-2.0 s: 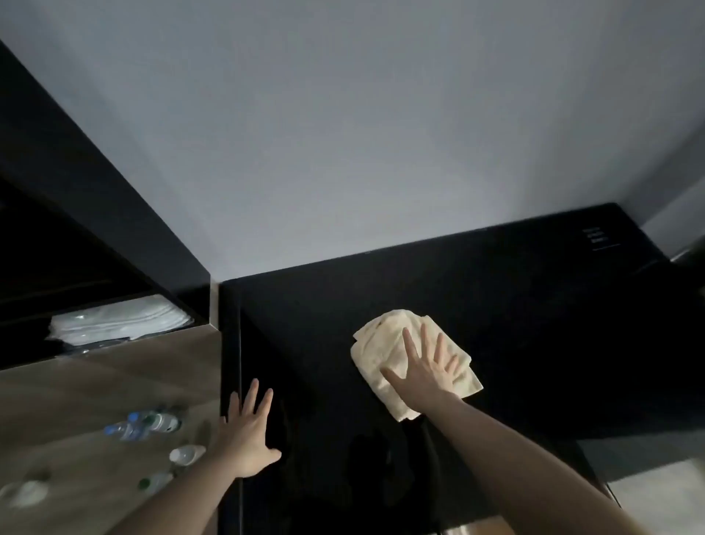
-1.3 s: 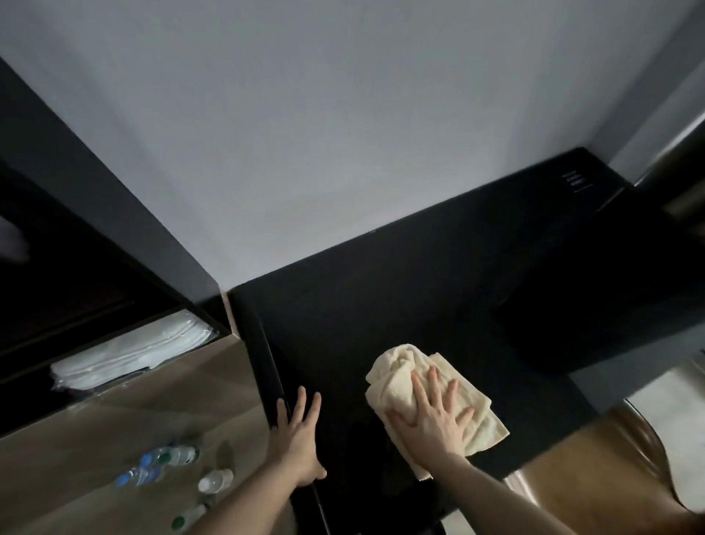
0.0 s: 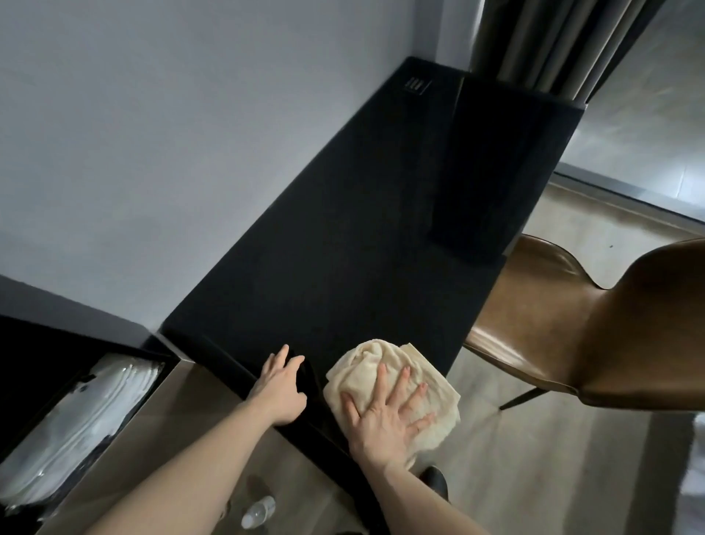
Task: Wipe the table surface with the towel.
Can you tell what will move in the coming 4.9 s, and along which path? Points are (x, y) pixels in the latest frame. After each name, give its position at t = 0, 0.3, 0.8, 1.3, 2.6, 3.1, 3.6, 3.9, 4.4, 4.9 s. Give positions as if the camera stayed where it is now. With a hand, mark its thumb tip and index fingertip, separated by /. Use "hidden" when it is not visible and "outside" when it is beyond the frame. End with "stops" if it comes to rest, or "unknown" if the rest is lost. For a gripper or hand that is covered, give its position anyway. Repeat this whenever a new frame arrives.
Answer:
cream towel: (391, 395) (401, 378) (430, 324) (457, 278) (476, 255) stops
brown leather chair: (595, 331) (595, 331) (595, 331) (595, 331) (595, 331) (605, 334) (665, 375) (702, 398) (536, 352) (536, 352)
left hand: (295, 392)/(300, 353) (312, 365)/(318, 328) (371, 327)/(350, 281) (386, 330)/(355, 269) (475, 296)/(467, 250) (496, 318)/(487, 274) (516, 376)/(499, 322) (583, 402)/(552, 347) (426, 417)/(392, 374) (406, 382)/(379, 343)
right hand: (347, 391)/(390, 363) (358, 366)/(399, 347) (394, 313)/(431, 295) (425, 271)/(456, 252) (563, 332)/(560, 307) (664, 420)/(629, 373) outside outside (509, 343)/(489, 299) (458, 277)/(472, 244)

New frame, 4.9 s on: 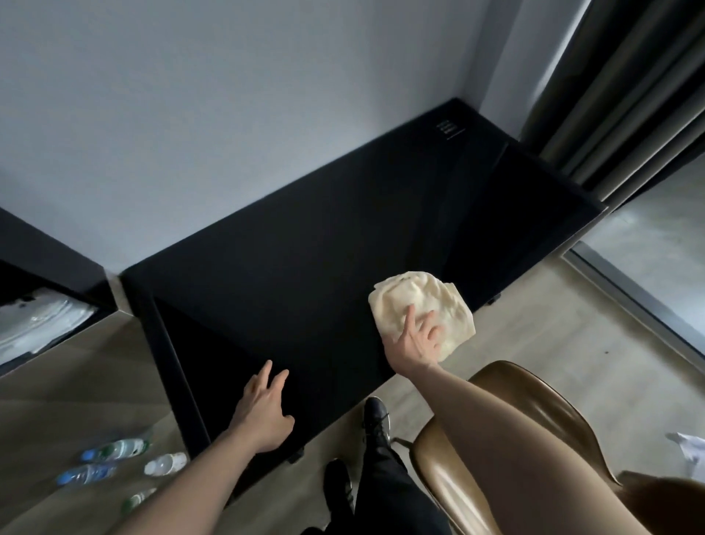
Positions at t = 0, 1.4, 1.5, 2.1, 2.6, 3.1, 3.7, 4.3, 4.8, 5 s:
cream towel: (421, 313) (514, 243) (525, 235) (571, 201) (548, 208) (485, 257) (459, 282) (437, 299) (287, 392) (254, 408)
left hand: (287, 412)/(284, 366) (411, 250)/(409, 220) (432, 243)/(428, 210) (481, 235)/(479, 192) (434, 247)/(429, 216) (354, 311)/(340, 290) (337, 345)/(322, 308) (298, 376)/(299, 333) (172, 442)/(185, 395) (161, 447)/(174, 393)
right hand: (386, 333)/(416, 306) (474, 228)/(511, 223) (487, 220)/(521, 214) (541, 187)/(573, 178) (508, 202)/(534, 188) (441, 260)/(467, 239) (411, 290)/(437, 264) (387, 304)/(416, 280) (222, 410)/(257, 371) (198, 425)/(220, 396)

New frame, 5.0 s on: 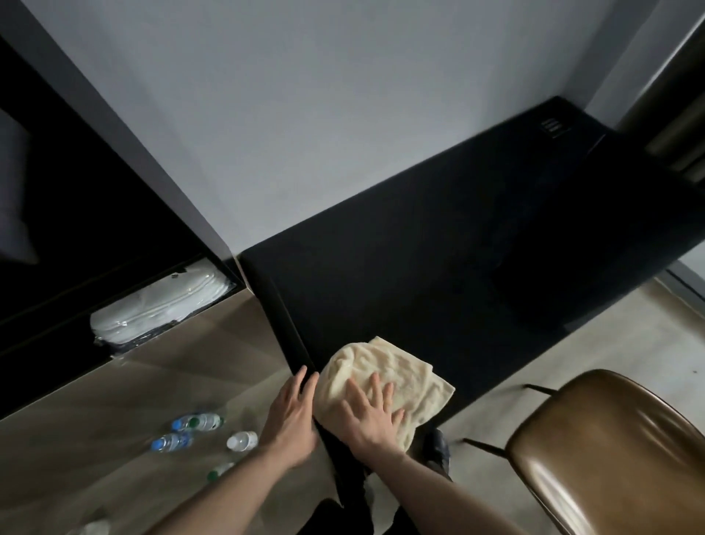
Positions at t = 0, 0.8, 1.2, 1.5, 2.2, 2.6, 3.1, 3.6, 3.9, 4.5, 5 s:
cream towel: (380, 392) (379, 392) (382, 372) (397, 349) (467, 282) (473, 279) (526, 249) (622, 187) (643, 168) (628, 200) (513, 274)
left hand: (306, 419)/(312, 369) (407, 417)/(379, 367) (408, 393)/(382, 350) (422, 370)/(400, 328) (494, 296)/(462, 275) (501, 295)/(467, 277) (556, 263)/(536, 240) (648, 200)/(638, 176) (671, 177)/(661, 158) (648, 217)/(646, 198) (535, 293)/(525, 267)
right hand: (339, 401)/(350, 376) (484, 372)/(491, 338) (486, 363)/(496, 329) (520, 321)/(531, 295) (555, 273)/(564, 248) (565, 270)/(565, 245) (633, 244)/(643, 226) (688, 199)/(699, 188) (702, 202)/(703, 192) (690, 205)/(695, 196) (597, 275)/(604, 255)

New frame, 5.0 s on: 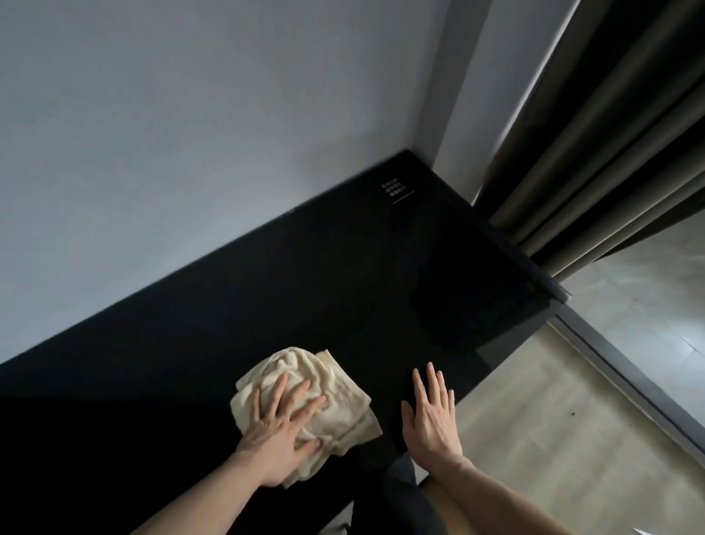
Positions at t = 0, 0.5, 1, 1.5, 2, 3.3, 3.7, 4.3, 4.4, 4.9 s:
cream towel: (303, 409) (251, 448) (247, 448) (139, 528) outside (200, 474) (219, 453) (359, 317) (383, 297) (463, 232)
left hand: (323, 440)/(323, 395) (273, 478)/(274, 422) outside outside outside outside outside/(105, 483) (269, 411)/(241, 354) (291, 388)/(262, 335) (339, 339)/(314, 285)
right hand: (405, 398)/(419, 367) (353, 432)/(387, 399) (217, 482)/(235, 416) outside/(123, 487) outside (156, 520)/(174, 444) (159, 480)/(209, 418) (311, 325)/(348, 296) (337, 304)/(371, 278) (425, 236)/(451, 218)

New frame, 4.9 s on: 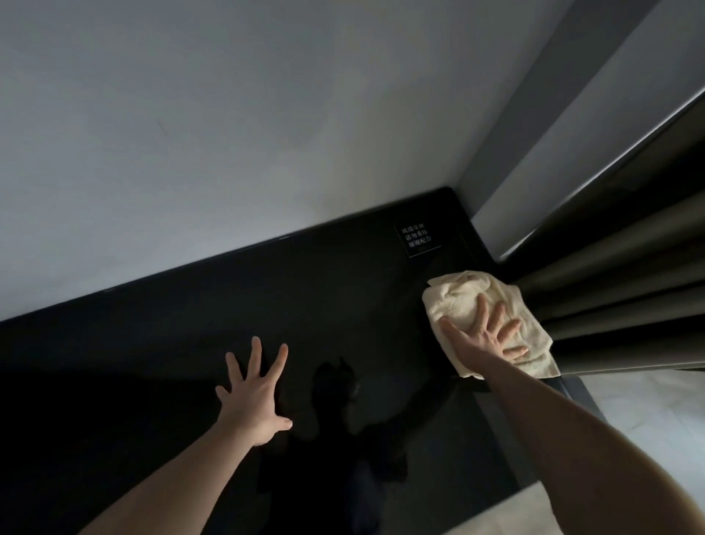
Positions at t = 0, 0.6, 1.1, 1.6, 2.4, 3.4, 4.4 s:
cream towel: (486, 325) (444, 334) (273, 412) (178, 452) (141, 444) outside (34, 445)
left hand: (292, 421)/(282, 344) (280, 428)/(267, 362) outside/(34, 515) outside outside outside (67, 463)/(60, 407)
right hand: (436, 318)/(476, 298) (391, 329)/(430, 308) (214, 418)/(262, 379) (111, 473)/(174, 411) (79, 451)/(139, 406) outside (214, 501)/(235, 450)

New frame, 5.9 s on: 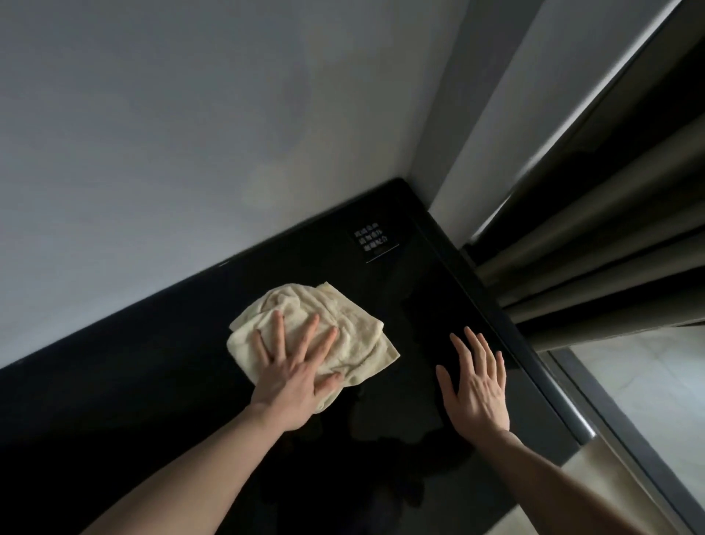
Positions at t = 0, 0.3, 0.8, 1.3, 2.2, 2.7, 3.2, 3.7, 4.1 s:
cream towel: (310, 341) (390, 295) (415, 277) (329, 335) (142, 467) (291, 385) (216, 420) outside outside
left hand: (341, 375)/(332, 328) (416, 323)/(411, 284) (436, 301)/(429, 274) (349, 362)/(345, 321) outside outside outside outside outside
right hand: (441, 365)/(455, 336) (448, 365)/(459, 337) (451, 365)/(459, 337) (400, 371)/(409, 341) (65, 509)/(140, 419) (240, 395)/(293, 349) (158, 429)/(220, 382) outside outside

